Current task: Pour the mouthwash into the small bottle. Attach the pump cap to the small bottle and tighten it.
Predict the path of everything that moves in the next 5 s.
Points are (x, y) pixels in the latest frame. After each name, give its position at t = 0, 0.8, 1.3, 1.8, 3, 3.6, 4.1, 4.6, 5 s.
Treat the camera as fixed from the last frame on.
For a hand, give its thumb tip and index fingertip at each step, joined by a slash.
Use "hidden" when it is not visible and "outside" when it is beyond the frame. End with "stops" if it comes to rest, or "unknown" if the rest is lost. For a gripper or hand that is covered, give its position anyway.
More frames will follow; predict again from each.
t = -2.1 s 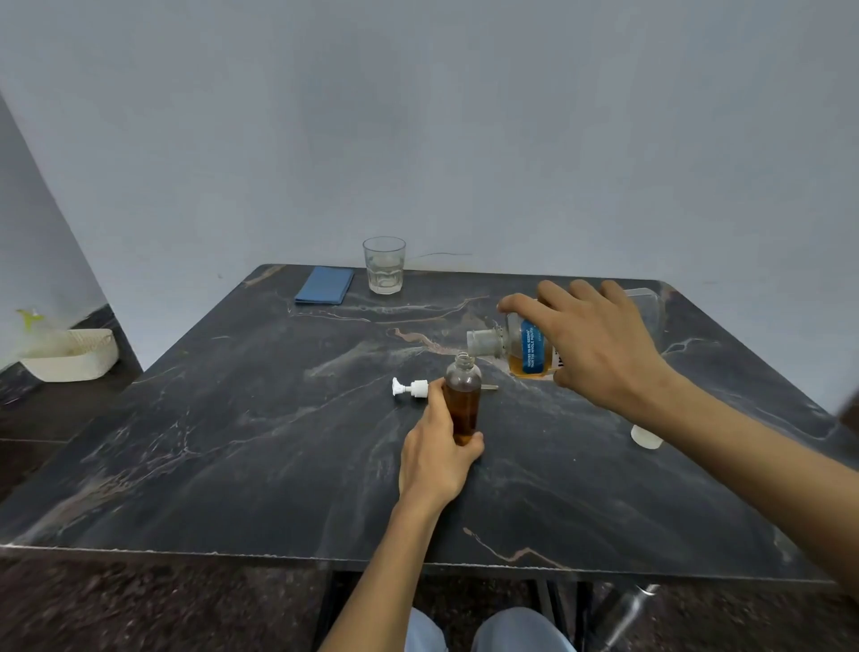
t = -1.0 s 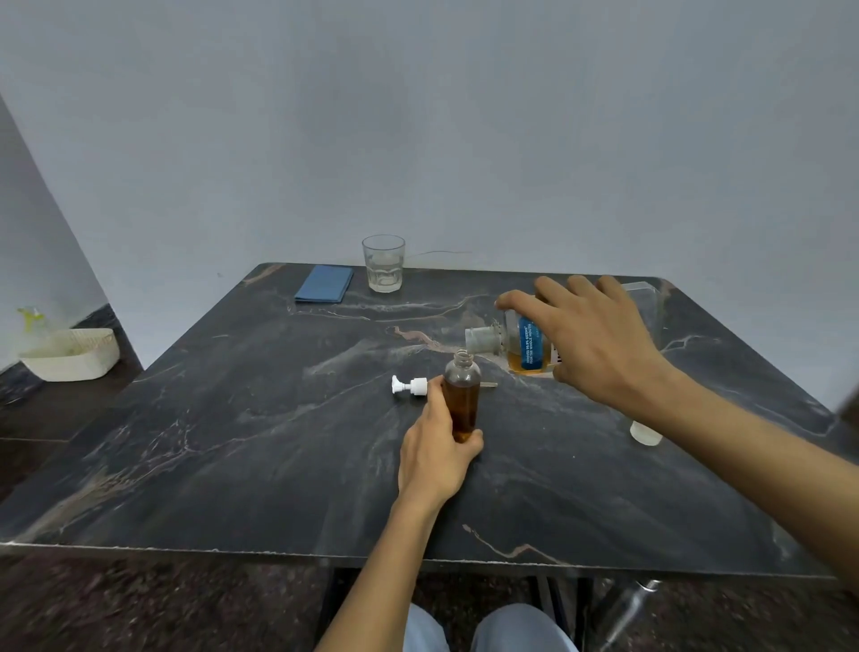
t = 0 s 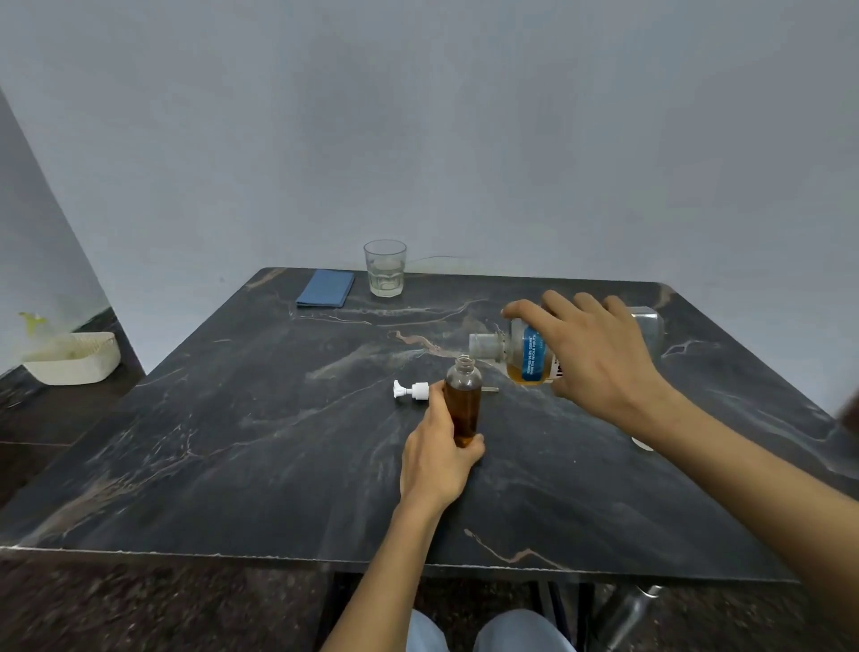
Listerine mouthwash bottle: (553, 350) (566, 348) (606, 382) stops
white pump cap with tube: (419, 391) (419, 391) (419, 391) (419, 391) (419, 391) (412, 390) (470, 281) (487, 238) (485, 246)
left hand: (486, 432)/(457, 378) (485, 433)/(454, 380) (486, 434)/(457, 383) (486, 432)/(457, 383) (479, 433)/(447, 385) (471, 434)/(436, 382) stops
right hand: (552, 372)/(507, 305) (524, 375)/(552, 287) (551, 376)/(637, 325) (556, 383)/(645, 335) (511, 340)/(531, 300) (423, 389)/(412, 385) (470, 284)/(468, 267) (484, 245)/(485, 224) (481, 254)/(484, 235)

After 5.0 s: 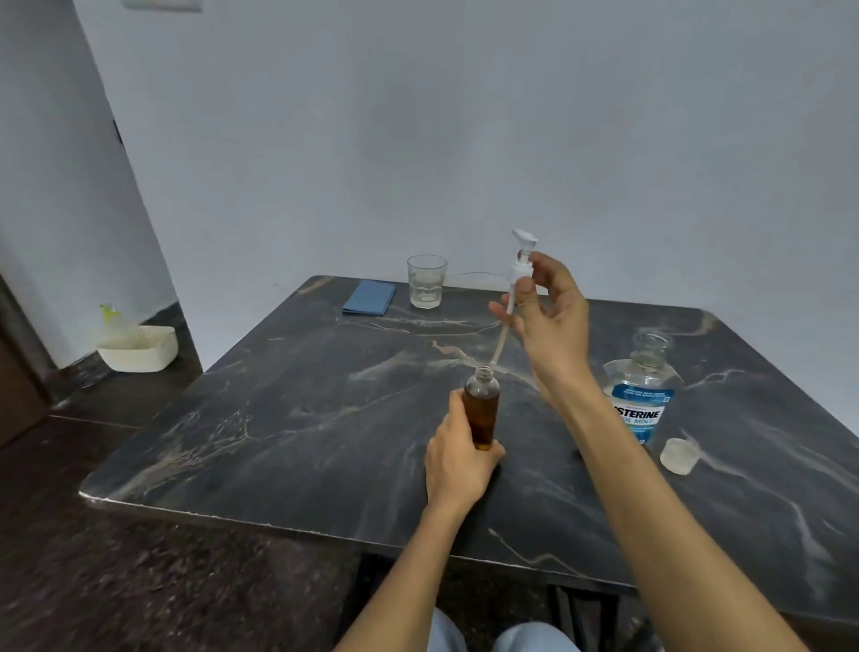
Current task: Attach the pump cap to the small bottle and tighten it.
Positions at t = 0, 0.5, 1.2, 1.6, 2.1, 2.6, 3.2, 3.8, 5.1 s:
white pump cap with tube: (522, 266) (521, 261) (486, 352) (483, 359) (484, 363) (483, 365) (483, 363) (483, 362) (490, 365)
left hand: (502, 440)/(470, 390) (501, 440)/(474, 393) (504, 436)/(481, 404) (500, 426)/(481, 405) (503, 438)/(477, 396) (501, 439)/(475, 394) (502, 439)/(475, 392) (502, 431)/(474, 394) (472, 451)/(452, 396)
right hand: (518, 273)/(522, 256) (517, 265)/(521, 248) (486, 361)/(484, 339) (480, 372)/(482, 347) (487, 369)/(478, 351) (493, 371)/(479, 340) (485, 368)/(476, 344) (476, 370)/(477, 354) (464, 434)/(483, 401)

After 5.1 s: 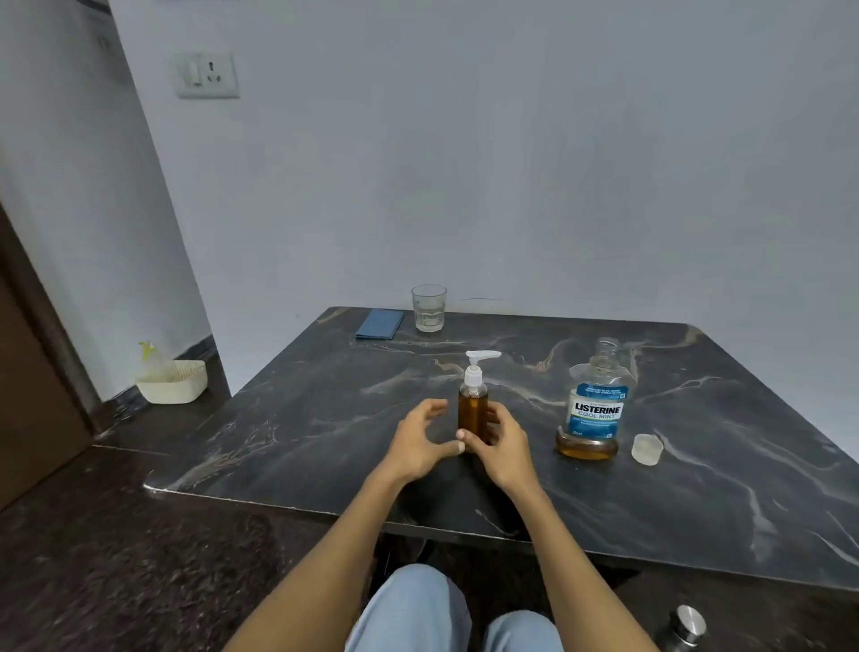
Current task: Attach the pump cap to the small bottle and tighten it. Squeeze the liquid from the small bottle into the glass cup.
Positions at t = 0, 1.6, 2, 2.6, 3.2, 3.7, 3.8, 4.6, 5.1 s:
small clear dispenser bottle: (472, 414) hidden (474, 416) (474, 417) (477, 417) (481, 411) (481, 412) (475, 399) (443, 398)
white pump cap with tube: (474, 372) hidden (477, 377) (476, 376) (481, 373) (484, 369) (485, 370) (475, 357) (426, 359)
clear glass cup: (428, 308) hidden (405, 375) (387, 401) stops

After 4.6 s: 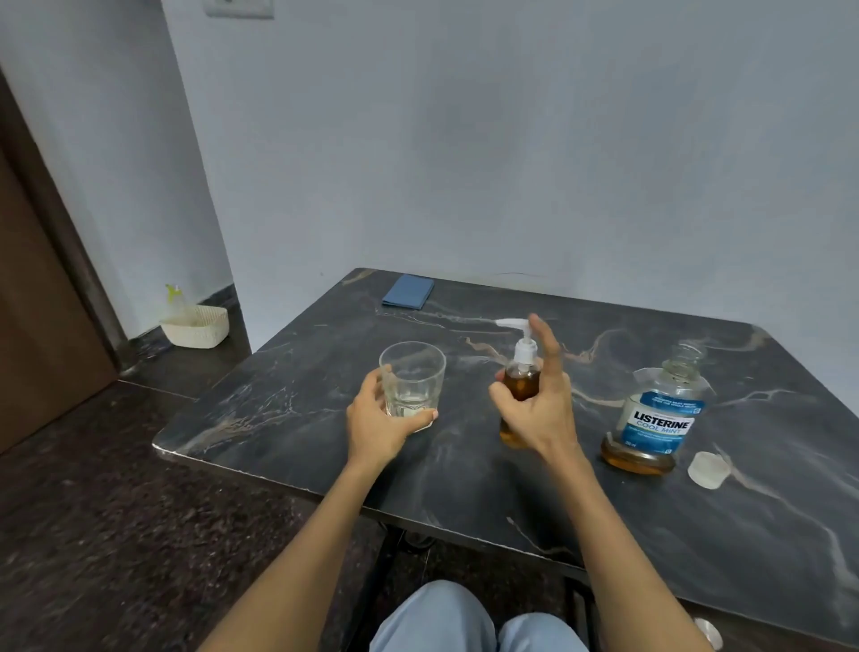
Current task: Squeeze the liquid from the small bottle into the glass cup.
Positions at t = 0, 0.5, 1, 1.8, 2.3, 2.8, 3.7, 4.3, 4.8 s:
small clear dispenser bottle: (519, 395) (482, 389) (477, 395) (477, 401) (474, 402) (502, 395) (523, 413) (523, 414) (527, 312)
white pump cap with tube: (525, 347) (466, 342) (458, 352) (459, 355) (458, 357) (511, 347) (535, 364) (535, 364) (541, 277)
clear glass cup: (412, 383) (413, 383) (413, 384) (413, 383) (413, 384) (414, 383) (412, 383) (411, 383) (455, 287)
left hand: (437, 416)/(396, 369) (437, 418)/(401, 375) (439, 416)/(403, 374) (437, 415)/(395, 370) (437, 416)/(397, 372) (438, 417)/(394, 371) (437, 418)/(395, 374) (437, 418)/(399, 385) (475, 314)/(439, 287)
right hand: (493, 382)/(526, 312) (460, 376)/(450, 312) (453, 386)/(444, 330) (453, 388)/(444, 331) (449, 389)/(443, 339) (485, 382)/(517, 328) (505, 401)/(533, 380) (511, 412)/(531, 389) (520, 316)/(540, 296)

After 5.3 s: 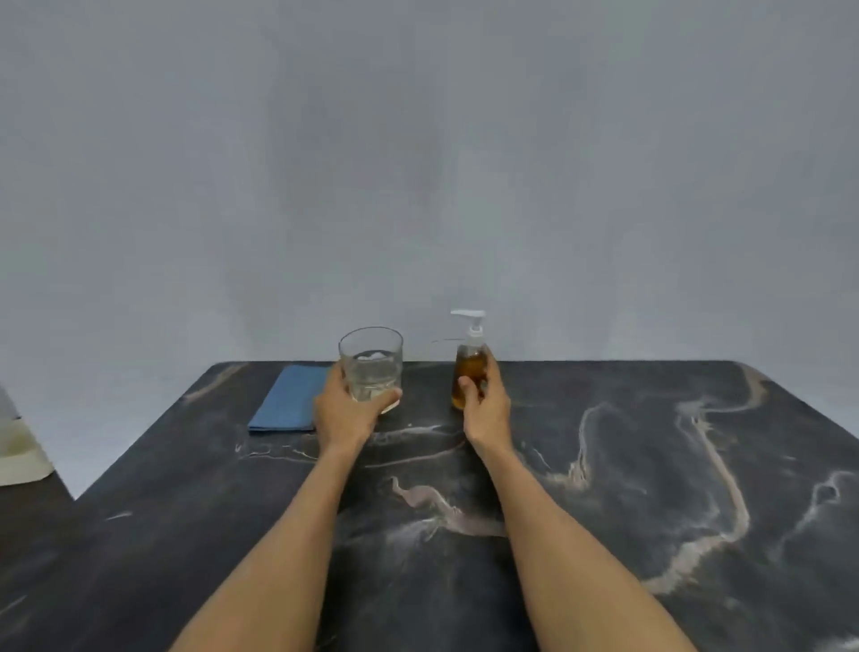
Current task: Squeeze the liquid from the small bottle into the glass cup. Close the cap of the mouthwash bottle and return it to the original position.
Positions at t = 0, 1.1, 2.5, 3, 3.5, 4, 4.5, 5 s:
left hand: (400, 391)/(357, 364) (425, 452)/(332, 397) outside/(705, 614) outside outside outside outside outside
right hand: (464, 378)/(482, 343) (461, 435)/(489, 408) outside outside outside outside outside outside

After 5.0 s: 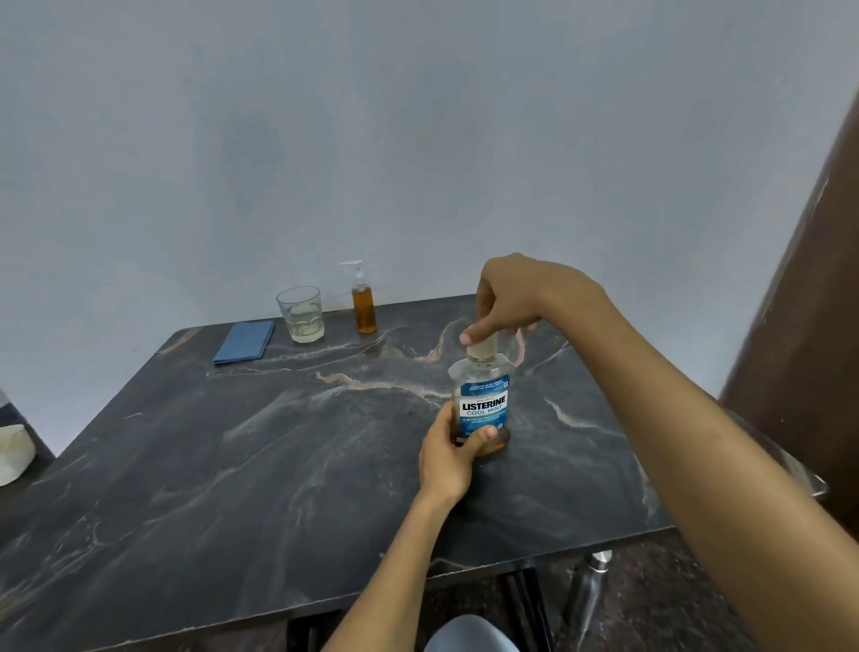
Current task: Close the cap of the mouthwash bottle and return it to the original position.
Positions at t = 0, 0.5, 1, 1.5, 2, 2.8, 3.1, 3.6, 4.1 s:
Listerine mouthwash bottle: (482, 401) (482, 400) (483, 403) (483, 402) (461, 337) (431, 287) stops
translucent white mouthwash cap: (482, 343) (482, 340) (483, 341) (480, 339) (462, 286) (431, 250) stops
left hand: (494, 426)/(477, 399) (494, 441)/(467, 401) (466, 435)/(450, 409) (466, 440)/(458, 418) (442, 371)/(440, 353) (418, 307)/(409, 298) (418, 308)/(407, 301) (386, 300)/(369, 294) (329, 312)/(308, 311)
right hand: (460, 340)/(488, 325) (496, 436)/(500, 392) (498, 442)/(497, 408) (502, 443)/(497, 414) (474, 375)/(473, 347) (442, 309)/(443, 291) (442, 312)/(445, 291) (453, 302)/(467, 284) (442, 330)/(459, 310)

